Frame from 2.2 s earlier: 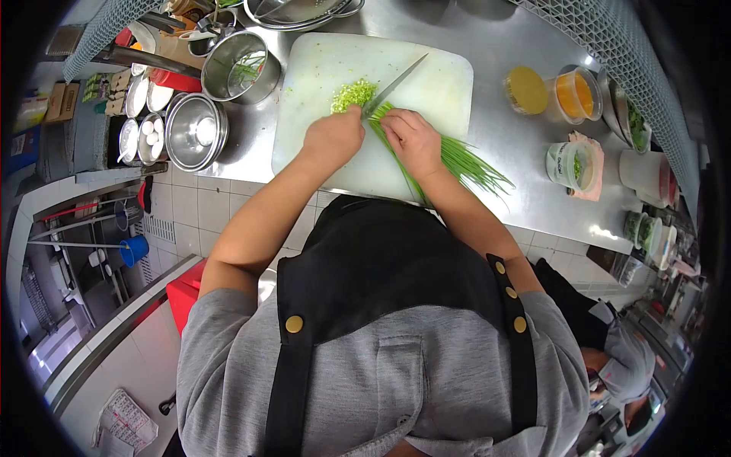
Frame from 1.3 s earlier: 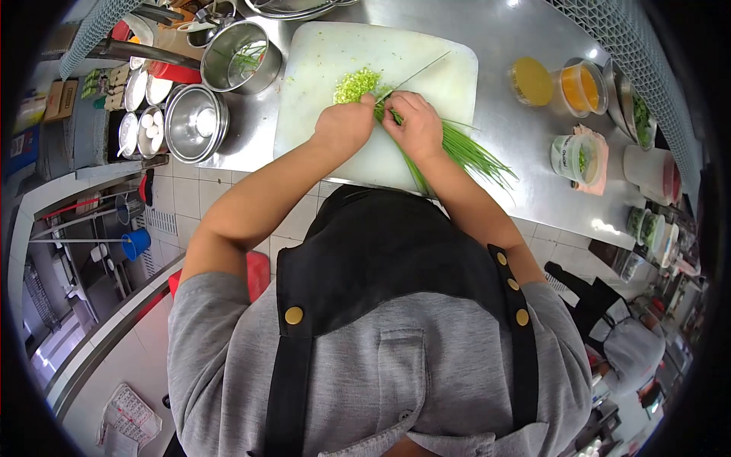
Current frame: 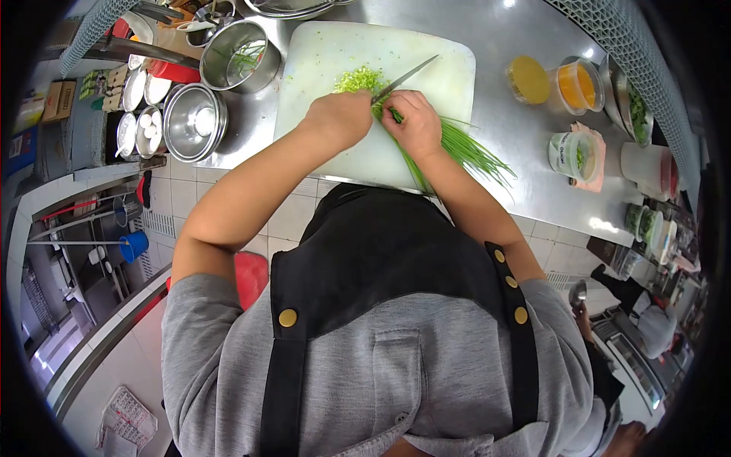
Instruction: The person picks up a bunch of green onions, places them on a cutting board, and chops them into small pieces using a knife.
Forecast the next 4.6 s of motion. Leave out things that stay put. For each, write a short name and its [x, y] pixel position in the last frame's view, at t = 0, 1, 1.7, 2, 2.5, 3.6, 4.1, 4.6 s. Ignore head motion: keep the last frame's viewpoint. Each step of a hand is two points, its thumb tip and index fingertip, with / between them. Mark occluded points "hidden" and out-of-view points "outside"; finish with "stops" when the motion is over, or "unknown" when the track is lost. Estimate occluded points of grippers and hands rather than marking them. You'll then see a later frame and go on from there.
right hand: [389, 112]/[390, 107] [390, 112]/[392, 107] [390, 112]/[392, 109] [388, 122]/[388, 110] [389, 126]/[388, 105] [394, 124]/[397, 118] [405, 107]/[412, 101] [388, 137]/[395, 129]

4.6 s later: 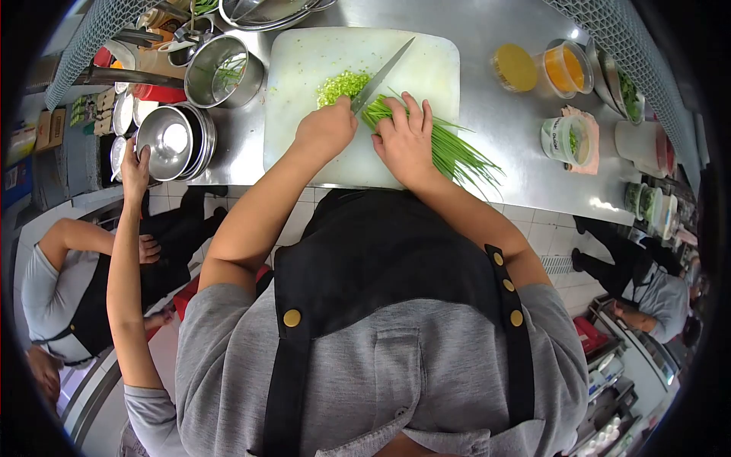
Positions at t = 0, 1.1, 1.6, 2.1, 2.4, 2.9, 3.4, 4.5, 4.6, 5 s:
kitchen knife: [373, 83] [374, 81] [379, 82] [387, 88] [388, 86] [391, 91] stops
left hand: [349, 115]/[339, 115] [349, 115]/[339, 113] [352, 117]/[343, 115] [357, 121]/[350, 117] [358, 118]/[352, 114] [357, 117]/[353, 114] [360, 116]/[356, 113] [361, 119]/[355, 114] stops
right hand: [377, 140]/[383, 131] [384, 120]/[389, 96] [391, 132]/[391, 115] [383, 127]/[389, 109] [387, 121]/[388, 115] stops

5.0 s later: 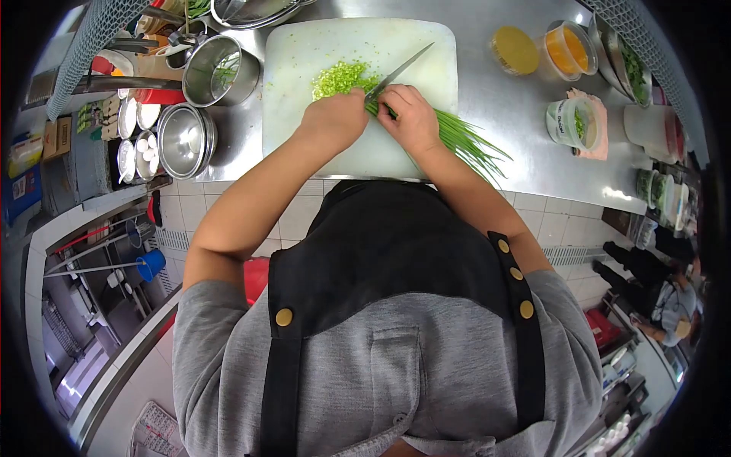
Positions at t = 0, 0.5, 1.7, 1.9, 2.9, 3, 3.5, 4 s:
kitchen knife: [387, 79] [389, 82] [380, 79] [374, 80] [382, 80] [380, 79] [382, 81] [366, 83]
left hand: [357, 110]/[350, 107] [360, 116]/[352, 111] [350, 106]/[345, 103] [340, 110]/[337, 107] [348, 113]/[343, 110] [348, 110]/[343, 108] [351, 116]/[344, 111] [343, 119]/[337, 114]
right hand: [384, 107]/[383, 100] [384, 116]/[380, 102] [377, 114]/[375, 107] [377, 113]/[374, 107] [376, 111]/[373, 106] [376, 111]/[373, 106] [372, 117]/[371, 106] [376, 119]/[371, 108]

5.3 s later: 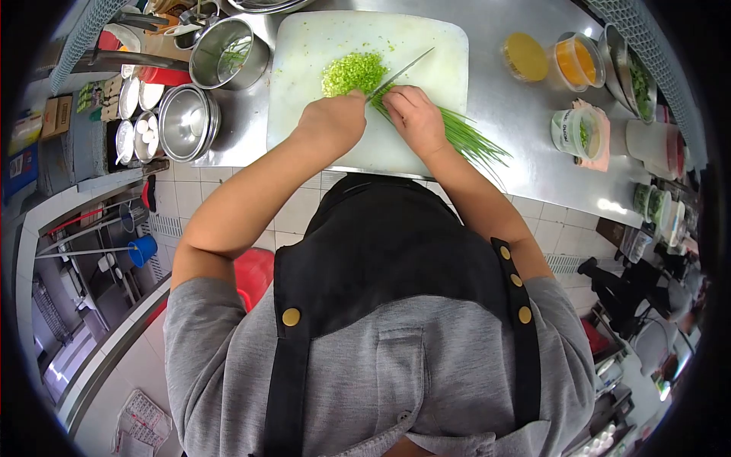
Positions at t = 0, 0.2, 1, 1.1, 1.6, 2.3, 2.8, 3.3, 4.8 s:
kitchen knife: [387, 82] [398, 75] [392, 80] [394, 81] [394, 80] [376, 71] [381, 66] [376, 76] [384, 74]
left hand: [352, 113]/[348, 111] [364, 107]/[357, 104] [362, 108]/[355, 106] [363, 110]/[356, 108] [362, 112]/[356, 109] [352, 104]/[344, 100] [357, 97]/[349, 93] [341, 107]/[337, 106] [355, 103]/[347, 100]

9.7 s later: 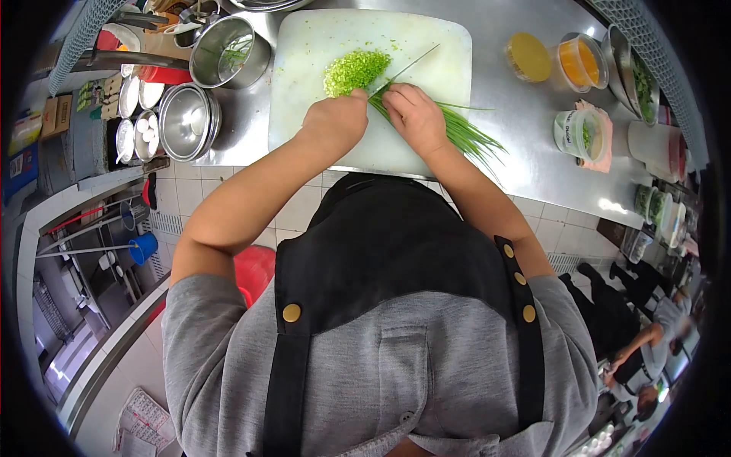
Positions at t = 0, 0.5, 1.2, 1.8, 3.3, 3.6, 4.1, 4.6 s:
kitchen knife: [389, 81] [393, 78] [399, 73] [397, 75] [395, 73] [397, 68] [400, 77] [406, 75]
left hand: [353, 113]/[350, 110] [360, 108]/[353, 104] [364, 102]/[357, 98] [365, 102]/[357, 100] [367, 107]/[359, 103] [363, 102]/[358, 99] [367, 102]/[360, 100] [371, 105]/[365, 102]

